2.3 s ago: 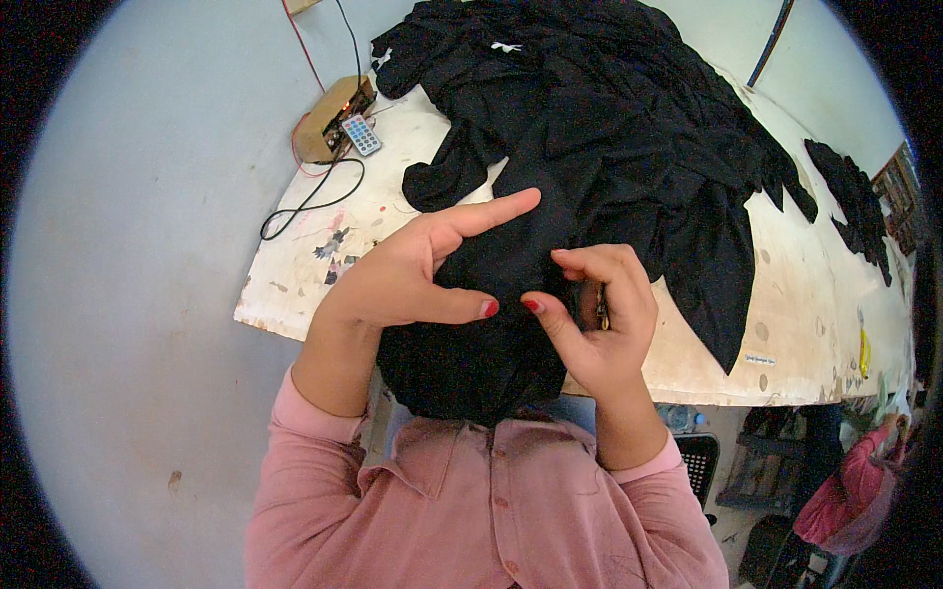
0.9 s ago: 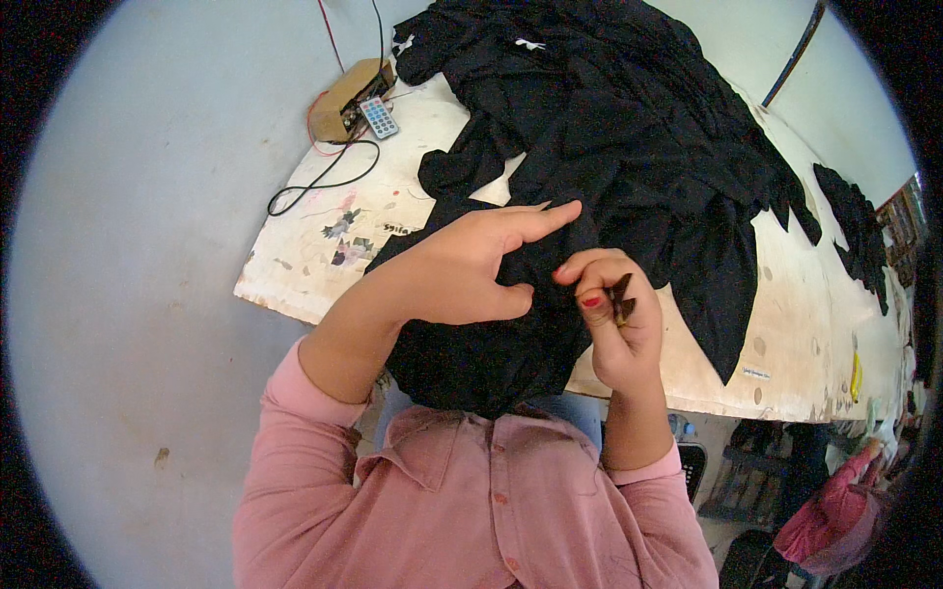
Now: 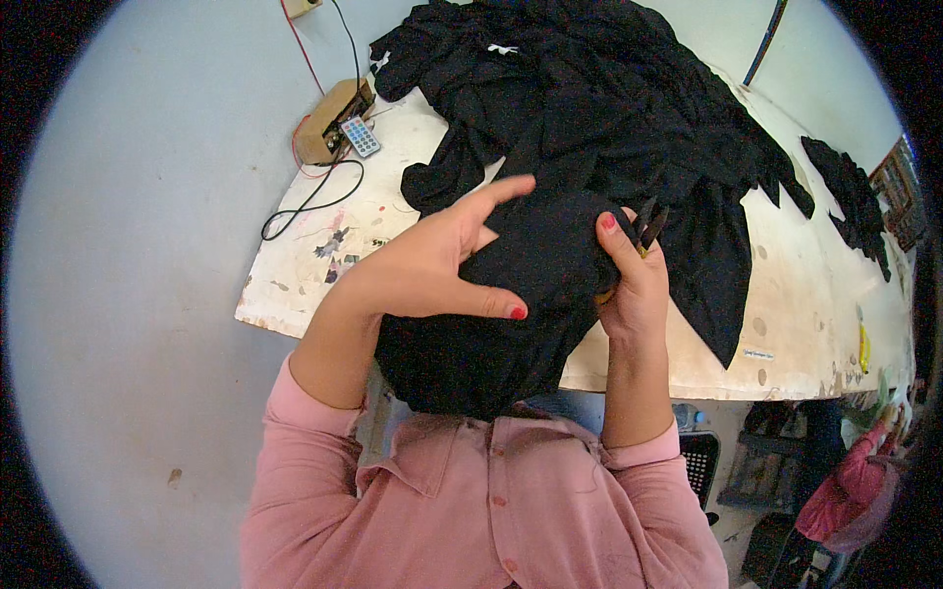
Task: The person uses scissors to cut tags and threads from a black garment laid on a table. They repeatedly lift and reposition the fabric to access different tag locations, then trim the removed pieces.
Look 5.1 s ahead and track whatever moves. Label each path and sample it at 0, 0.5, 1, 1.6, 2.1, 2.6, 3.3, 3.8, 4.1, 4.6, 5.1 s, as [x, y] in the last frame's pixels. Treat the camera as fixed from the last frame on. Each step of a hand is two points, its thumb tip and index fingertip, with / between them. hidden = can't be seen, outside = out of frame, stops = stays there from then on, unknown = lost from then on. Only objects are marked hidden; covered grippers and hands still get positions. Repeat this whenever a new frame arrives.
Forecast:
black button-up shirt: [508, 280] [508, 294] [504, 316] [504, 310] [500, 314] [489, 322] [487, 325] [505, 273] [504, 276] [494, 302] [499, 308]
yellow-handled thread snips: [645, 239] [652, 236] [643, 249] [608, 322] [594, 314] [591, 280] [568, 307] [629, 264] [644, 269] [596, 290] [666, 304]
left hand: [518, 313]/[539, 191] [483, 343]/[510, 290] [536, 294]/[538, 241] [541, 274]/[545, 233] [537, 277]/[530, 235] [531, 262]/[522, 214] [509, 278]/[523, 254] [506, 304]/[545, 242] [505, 295]/[526, 212] [534, 261]/[553, 200] [517, 287]/[547, 236]
right hand: [596, 217]/[586, 214] [622, 205]/[613, 204] [605, 220]/[600, 205] [567, 285]/[577, 270] [565, 288]/[571, 268] [568, 268]/[556, 272] [562, 300]/[553, 279] [606, 273]/[597, 246] [584, 270]/[598, 250] [565, 254]/[574, 235] [621, 307]/[628, 293]

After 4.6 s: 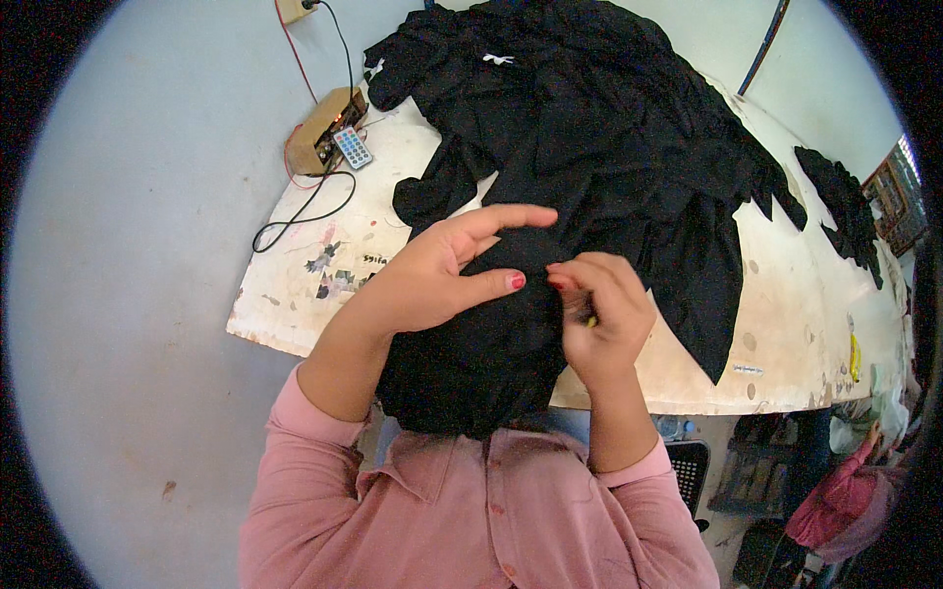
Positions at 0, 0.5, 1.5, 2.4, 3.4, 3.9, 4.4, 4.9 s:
yellow-handled thread snips: [588, 312] [657, 329] [577, 286] [581, 279] [610, 307] [553, 352] [631, 296] [587, 325]
left hand: [528, 285]/[547, 222] [510, 311]/[541, 260] [537, 293]/[548, 231] [542, 293]/[546, 234] [509, 290]/[528, 258] [490, 257]/[502, 243] [499, 291]/[500, 234] [480, 272]/[483, 205]
right hand: [558, 276]/[568, 257] [613, 331]/[620, 316] [572, 299]/[587, 250] [576, 295]/[585, 251] [561, 308]/[572, 292] [544, 327]/[541, 311] [582, 284]/[613, 246] [534, 305]/[550, 278]

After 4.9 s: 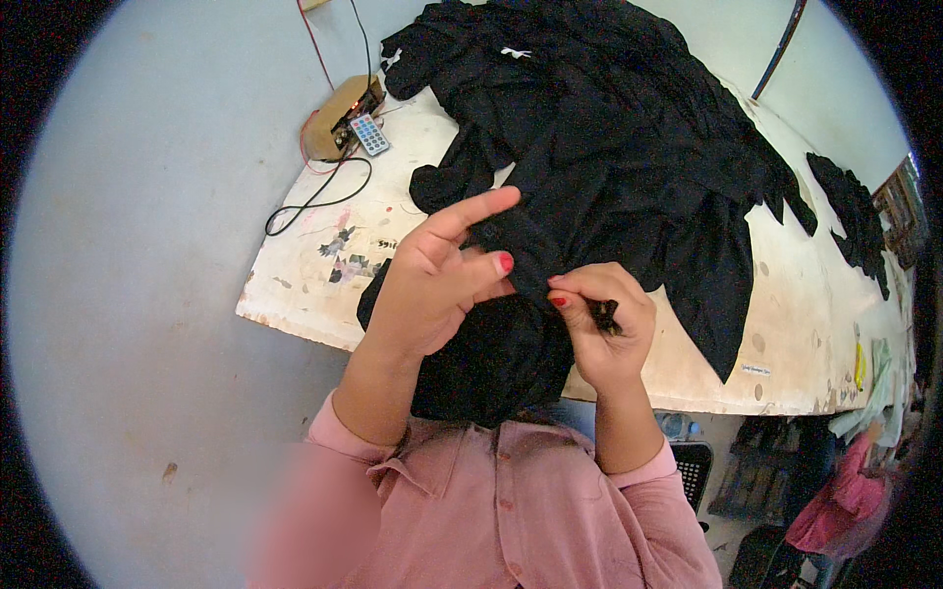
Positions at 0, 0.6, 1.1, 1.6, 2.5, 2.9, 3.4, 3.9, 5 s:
black button-up shirt: [501, 317] [516, 295] [501, 266] [517, 261] [522, 275] [525, 292] [512, 276] [544, 285] [518, 352]
yellow-handled thread snips: [604, 315] [621, 228] [658, 225] [676, 212] [654, 278] [643, 261] [647, 284] [671, 255] [614, 292]
left hand: [501, 258]/[505, 192] [470, 248]/[510, 177] [486, 235]/[510, 160] [478, 177]/[500, 154] [442, 175]/[496, 164] [512, 246]/[534, 231] [430, 222]/[476, 189] [527, 351]/[516, 325] [552, 276]/[551, 261]
right hand: [553, 294]/[570, 267] [593, 198]/[579, 182] [622, 201]/[627, 200] [642, 191]/[630, 181] [636, 259]/[619, 240] [603, 238]/[589, 243] [598, 282]/[599, 255] [645, 251]/[621, 231] [577, 284]/[581, 272]

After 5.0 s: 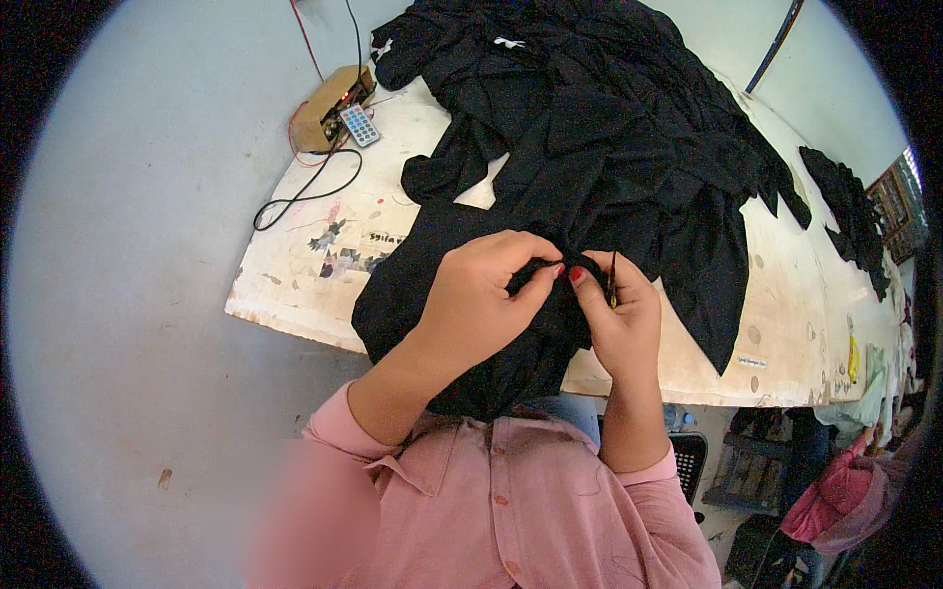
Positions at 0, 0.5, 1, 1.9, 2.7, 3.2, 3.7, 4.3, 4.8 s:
black button-up shirt: [516, 346] [525, 333] [512, 342] [508, 335] [449, 297] [420, 192] [438, 215] [403, 76] [305, 149]
yellow-handled thread snips: [613, 284] [634, 297] [587, 310] [597, 302] [653, 272] [722, 253] [645, 172] hidden hidden
left hand: [550, 268]/[549, 253] [544, 269]/[546, 256] [547, 290]/[552, 271] [546, 266]/[555, 242] [282, 146]/[282, 107] [373, 118]/[353, 107] [565, 88]/[572, 87] unknown
right hand: [575, 276]/[578, 264] [584, 290]/[579, 277] [553, 296]/[570, 277] [554, 272]/[560, 257] [616, 272]/[639, 252] [697, 225]/[694, 226] [626, 179]/[651, 151] [585, 112]/[627, 45] [621, 166]/[617, 140]

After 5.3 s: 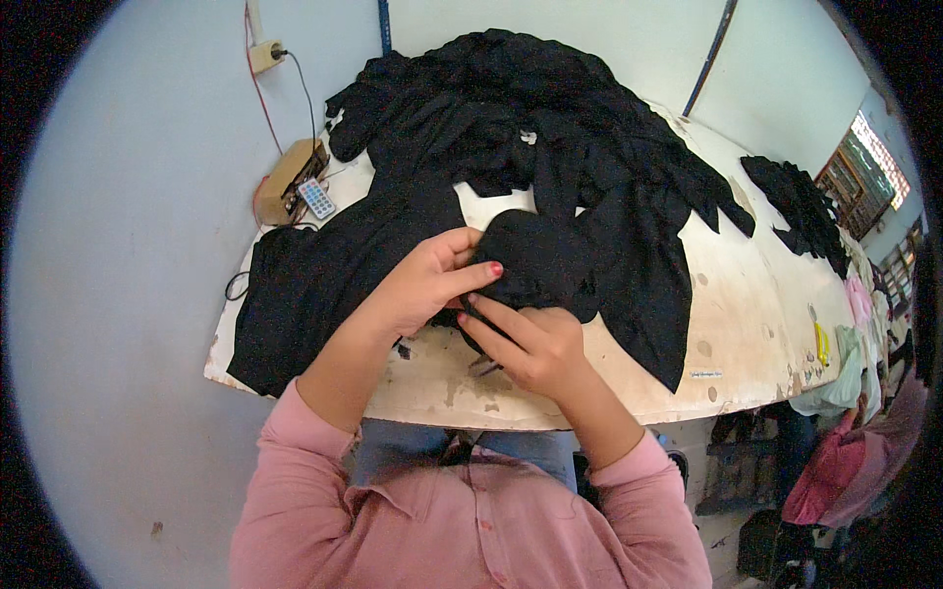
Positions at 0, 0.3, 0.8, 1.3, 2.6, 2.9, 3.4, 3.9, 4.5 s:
black button-up shirt: [354, 272] [348, 289] [355, 298] [362, 298] stops
yellow-handled thread snips: [486, 364] [579, 340] [538, 350] [574, 319] [541, 324] [520, 336] [516, 335] [517, 334] [550, 349]
left hand: [500, 267]/[501, 254] [478, 296]/[477, 282] [478, 333]/[475, 323] [485, 348]/[485, 344] [476, 326]/[474, 314] [486, 335]/[487, 321] [495, 342]/[495, 327] [497, 342]/[497, 329] [496, 347]/[500, 335]
right hand: [493, 341]/[473, 319] [541, 314]/[580, 265] [493, 334]/[504, 302] [523, 308]/[524, 307] [532, 336]/[532, 294] [518, 350]/[517, 311] [520, 349]/[516, 319] [522, 347]/[518, 320] [525, 341]/[525, 319]

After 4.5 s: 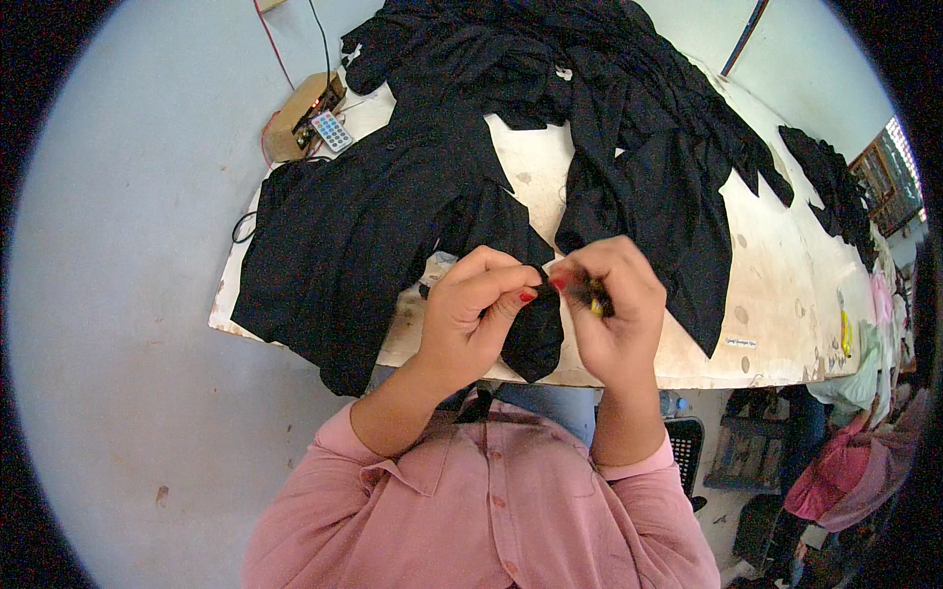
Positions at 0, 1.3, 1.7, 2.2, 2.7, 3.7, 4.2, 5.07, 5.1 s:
black button-up shirt: [380, 228] [376, 230] [373, 235] [370, 237] [367, 240] [366, 240] [364, 238] [364, 246] [364, 246]
yellow-handled thread snips: [592, 296] [582, 310] [566, 334] [608, 289] [549, 345] [539, 279] [607, 297] [525, 291] [525, 291]
left hand: [530, 290]/[535, 276] [509, 273]/[519, 253] [511, 282]/[499, 242] [508, 289]/[509, 265] [515, 297]/[512, 284] [514, 282]/[481, 254] [503, 288]/[497, 271] [505, 304]/[504, 288] [505, 306]/[504, 290]
right hand: [563, 285]/[566, 259] [533, 320]/[565, 264] [557, 326]/[557, 295] [556, 285]/[568, 259] [528, 329]/[531, 302] [539, 299]/[548, 266] [558, 298]/[577, 276] [533, 309]/[532, 268] [532, 309]/[531, 271]

